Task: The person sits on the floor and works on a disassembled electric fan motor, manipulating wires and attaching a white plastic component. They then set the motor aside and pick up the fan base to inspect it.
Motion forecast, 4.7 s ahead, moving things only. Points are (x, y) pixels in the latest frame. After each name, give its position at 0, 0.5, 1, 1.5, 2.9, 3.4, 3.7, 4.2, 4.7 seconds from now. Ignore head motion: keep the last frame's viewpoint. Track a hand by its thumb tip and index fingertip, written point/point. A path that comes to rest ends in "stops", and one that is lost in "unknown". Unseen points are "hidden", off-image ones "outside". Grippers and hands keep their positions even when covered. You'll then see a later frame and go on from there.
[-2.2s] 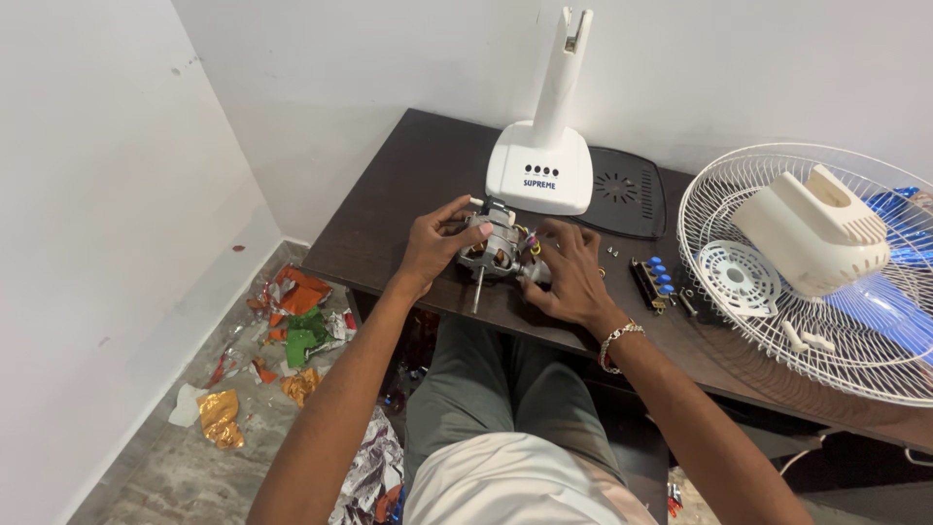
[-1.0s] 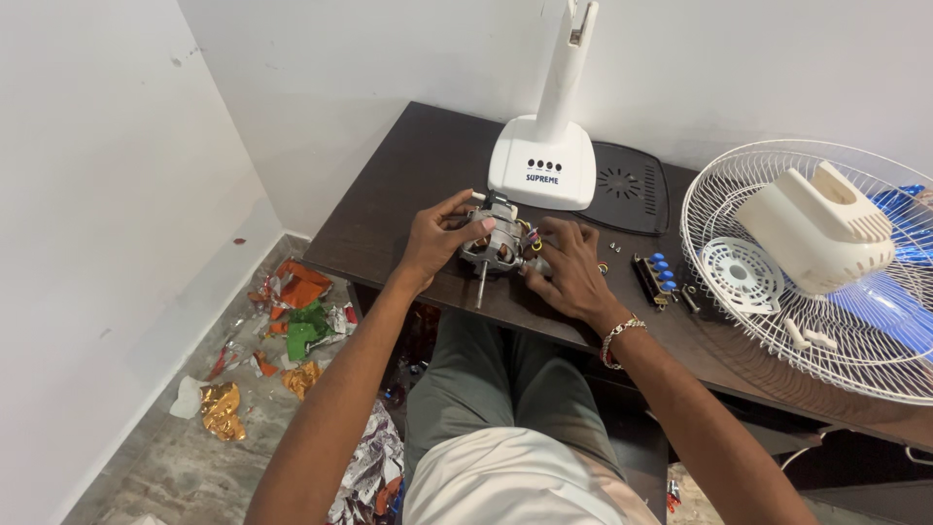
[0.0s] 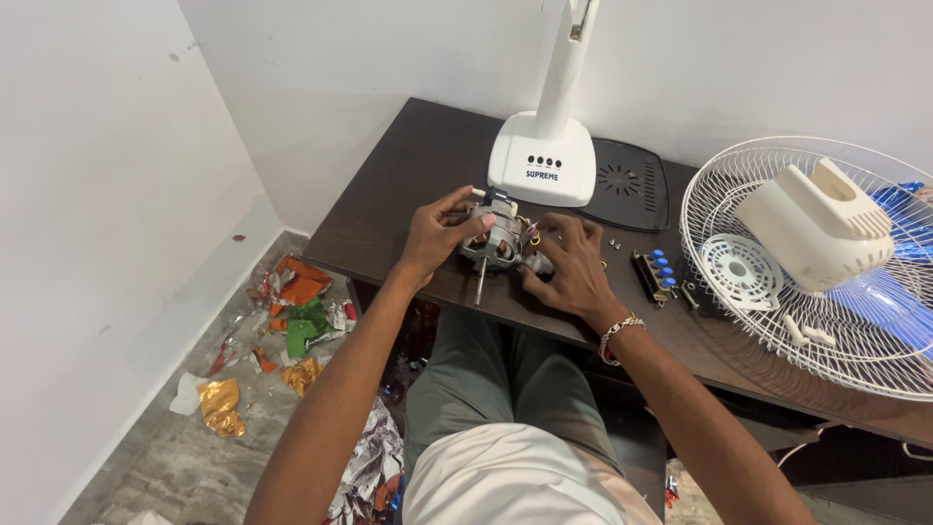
white plastic pivot bracket: (539, 262) (541, 262) (539, 261) (543, 256) (555, 251) (550, 234) (546, 206) (520, 177) (523, 184)
left hand: (488, 221)/(468, 190) (487, 219)/(469, 189) (488, 219)/(471, 187) (491, 218)/(475, 186) (487, 221)/(472, 191) (481, 232)/(462, 182) (494, 249)/(467, 180) (503, 241)/(466, 189) (513, 261)/(482, 225)
right hand: (525, 274)/(530, 248) (525, 273)/(530, 248) (526, 269)/(531, 245) (529, 268)/(535, 251) (548, 281)/(571, 232) (552, 241)/(555, 212) (552, 203)/(552, 181) (530, 181)/(518, 154) (532, 173)/(510, 166)

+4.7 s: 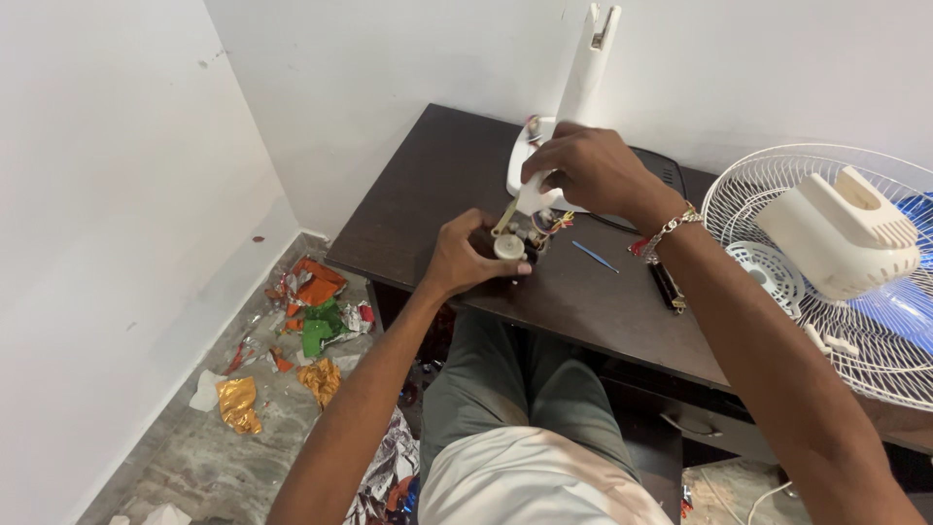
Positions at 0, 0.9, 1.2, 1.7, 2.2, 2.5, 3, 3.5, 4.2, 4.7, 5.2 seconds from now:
white plastic pivot bracket: (538, 193) (521, 190) stops
left hand: (526, 268)/(495, 232) (506, 222)/(459, 181) (530, 215)/(511, 171) (535, 209)/(519, 176) (529, 218)/(519, 184) (524, 220)/(519, 182) (519, 220)/(516, 184) (522, 218)/(519, 183) (514, 236)/(516, 178) (528, 219)/(521, 186) (523, 219)/(524, 188)
right hand: (547, 182)/(526, 174) (550, 179)/(533, 179) (546, 202)/(525, 182) (533, 272)/(548, 234) (525, 264)/(545, 241) (533, 264)/(579, 201) (530, 266)/(591, 202) (527, 266)/(580, 209) (533, 258)/(580, 209) (519, 270)/(562, 212) (524, 268)/(542, 234)

